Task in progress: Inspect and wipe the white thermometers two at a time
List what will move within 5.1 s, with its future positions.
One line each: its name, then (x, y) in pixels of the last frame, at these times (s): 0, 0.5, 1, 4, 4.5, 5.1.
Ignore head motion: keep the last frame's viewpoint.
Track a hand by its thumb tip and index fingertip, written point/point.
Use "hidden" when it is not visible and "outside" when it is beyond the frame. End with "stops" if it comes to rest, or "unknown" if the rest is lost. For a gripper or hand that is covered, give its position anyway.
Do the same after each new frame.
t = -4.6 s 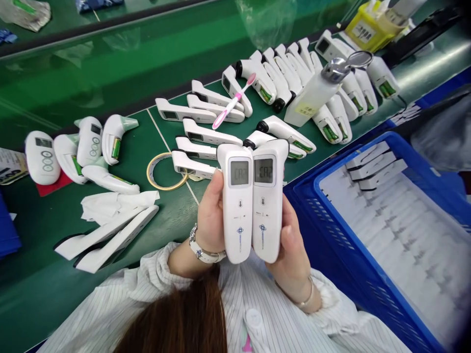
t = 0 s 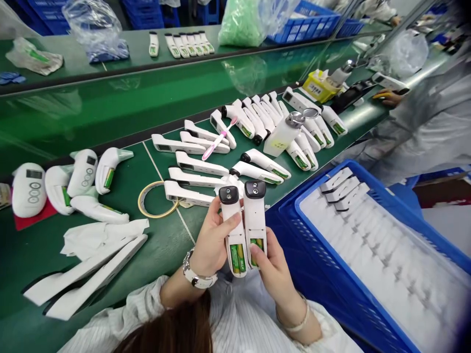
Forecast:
white infrared thermometer: (234, 230) (233, 227) (225, 219) hidden (359, 206) (359, 206)
white infrared thermometer: (255, 224) (255, 227) (265, 225) hidden (363, 208) (363, 208)
white infrared thermometer: (315, 130) (315, 130) (315, 130) (320, 124) (262, 200) (238, 218)
white infrared thermometer: (324, 128) (324, 128) (324, 128) (328, 123) (279, 187) (258, 207)
left hand: (241, 211)/(232, 195) (236, 207)/(234, 195) (205, 199)/(218, 186) unknown
right hand: (252, 242)/(250, 229) (254, 247)/(250, 232) (274, 245)/(255, 232) (321, 135)/(324, 134) (278, 227)/(282, 200) (257, 251)/(270, 207)

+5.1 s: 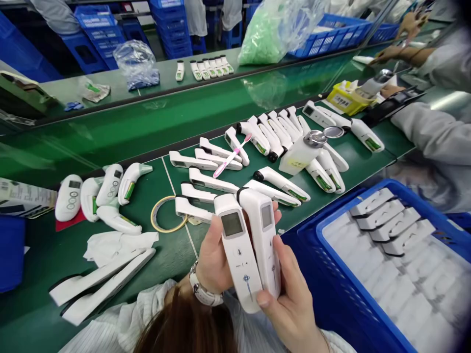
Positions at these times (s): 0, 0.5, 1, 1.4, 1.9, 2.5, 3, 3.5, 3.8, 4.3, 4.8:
white infrared thermometer: (238, 253) (237, 252) (239, 253) (239, 253) (244, 248) (248, 240) (220, 240) (208, 245) (209, 249) (206, 247) (210, 246)
white infrared thermometer: (263, 241) (263, 245) (264, 247) (265, 247) (268, 240) (264, 236) (236, 239) (223, 245) (223, 247) (219, 248) (227, 235)
white wiping cloth: hidden hidden hidden hidden hidden hidden (254, 219) (344, 136) (315, 138) (222, 205) (219, 240)
left hand: (215, 212)/(261, 204) (211, 203)/(267, 203) (214, 203)/(267, 202) (217, 202)/(265, 201) (231, 210)/(261, 203) (247, 214)/(262, 208) (216, 212)/(233, 197) (207, 217)/(220, 200) (206, 213)/(233, 230) (204, 213)/(230, 218) (207, 216)/(228, 214)
right hand: (261, 291)/(280, 239) (263, 286)/(276, 237) (282, 291)/(275, 242) (307, 350)/(271, 300) (262, 278)/(277, 233) (268, 286)/(277, 239) (265, 240)/(258, 221) (333, 143)/(325, 138) (309, 139)/(315, 136) (239, 216)/(224, 211) (221, 256)/(207, 245)

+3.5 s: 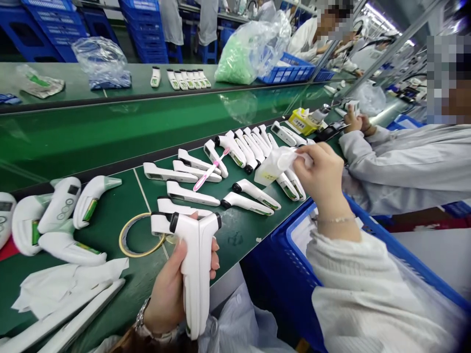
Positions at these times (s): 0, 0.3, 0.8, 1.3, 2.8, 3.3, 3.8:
white infrared thermometer: (190, 270) (191, 274) (187, 272) (191, 269) (205, 260) stops
white infrared thermometer: (205, 267) (206, 269) (201, 271) (209, 255) (231, 245) (237, 227) (239, 237)
white wiping cloth: (302, 157) (280, 156) (199, 224) (198, 262) (241, 235) stops
left hand: (189, 238)/(201, 218) (187, 234)/(216, 249) (185, 234)/(212, 237) (188, 236)/(209, 232) (196, 238)/(202, 214) (199, 242)/(206, 220) (195, 239)/(196, 216)
right hand: (294, 163)/(289, 159) (277, 158)/(281, 156) (222, 236)/(207, 232) (205, 281)/(189, 271) (228, 271)/(223, 258) (219, 262)/(230, 232) (249, 251)/(232, 243)

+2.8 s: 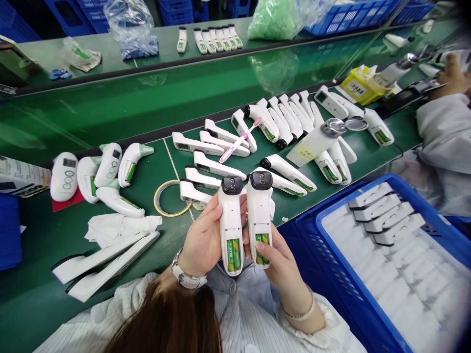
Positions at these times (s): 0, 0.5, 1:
white infrared thermometer: (260, 217) (268, 199) (269, 210)
right hand: (255, 239)/(249, 228) (248, 229)/(260, 204) (279, 224)/(260, 215)

